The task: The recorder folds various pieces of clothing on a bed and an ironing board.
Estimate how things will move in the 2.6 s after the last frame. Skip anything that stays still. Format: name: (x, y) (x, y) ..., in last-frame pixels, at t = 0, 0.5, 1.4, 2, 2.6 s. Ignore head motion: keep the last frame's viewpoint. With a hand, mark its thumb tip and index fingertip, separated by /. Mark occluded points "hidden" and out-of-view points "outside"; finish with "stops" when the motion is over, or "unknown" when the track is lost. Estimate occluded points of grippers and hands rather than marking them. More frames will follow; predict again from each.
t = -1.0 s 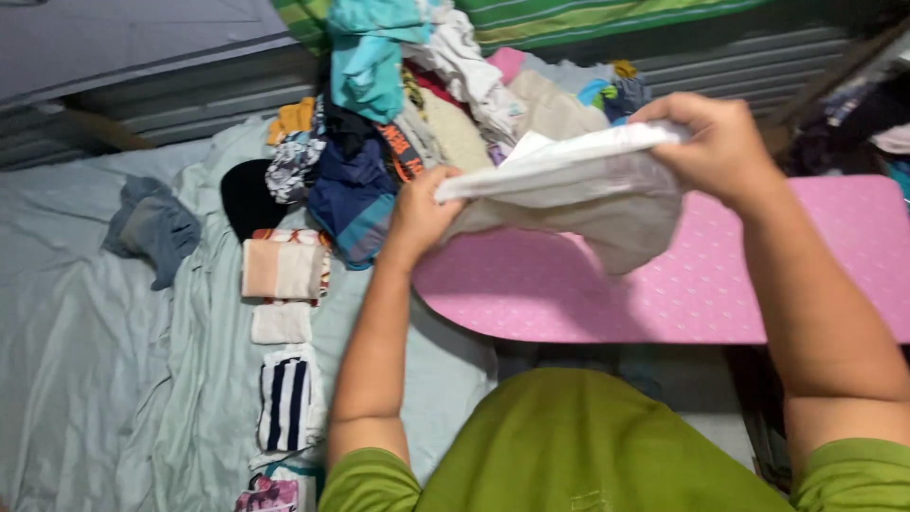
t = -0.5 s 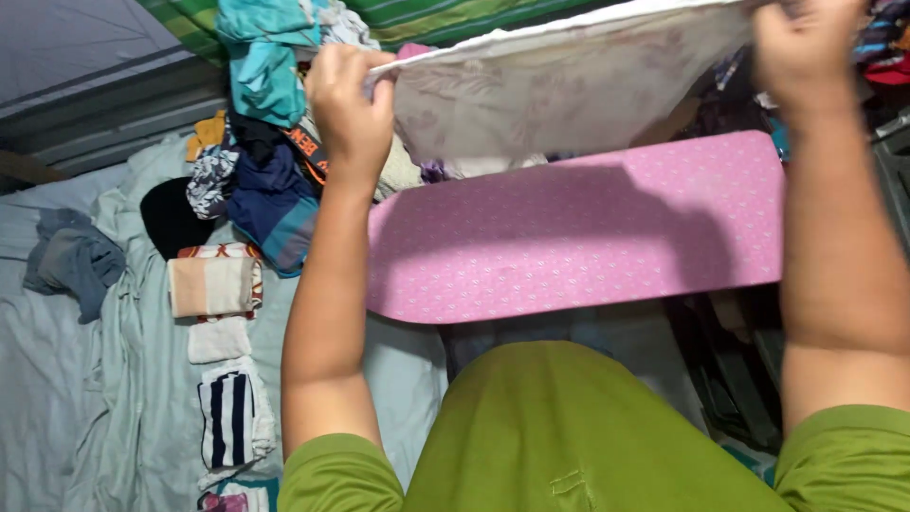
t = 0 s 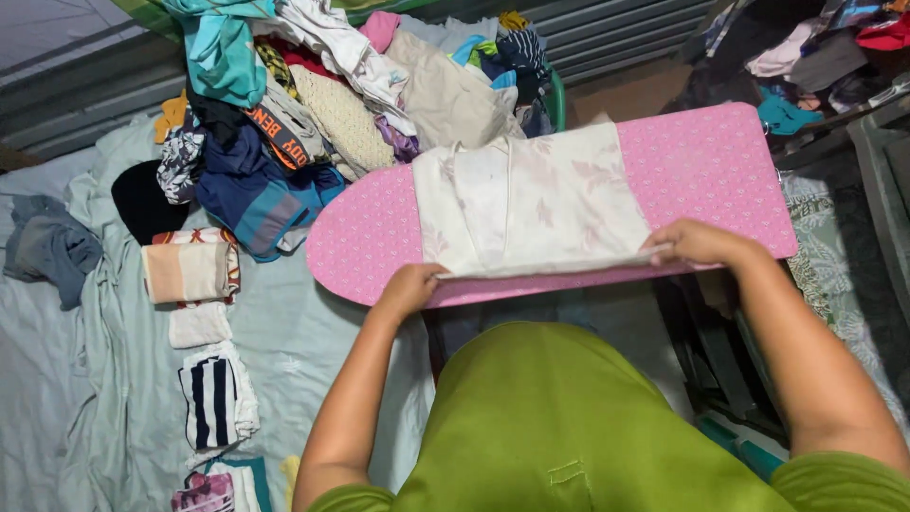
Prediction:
white pillowcase with pink leaf print: (529, 202) (540, 236) (531, 246) (501, 246) (515, 223)
left hand: (436, 279)/(445, 268) (449, 300)/(452, 292) (363, 257)/(373, 252) (424, 283)/(407, 283) (400, 214)/(385, 205)
right hand: (653, 260)/(643, 253) (661, 279)/(648, 277) (644, 242)/(648, 230) (562, 214)/(575, 207) (609, 174)/(615, 174)

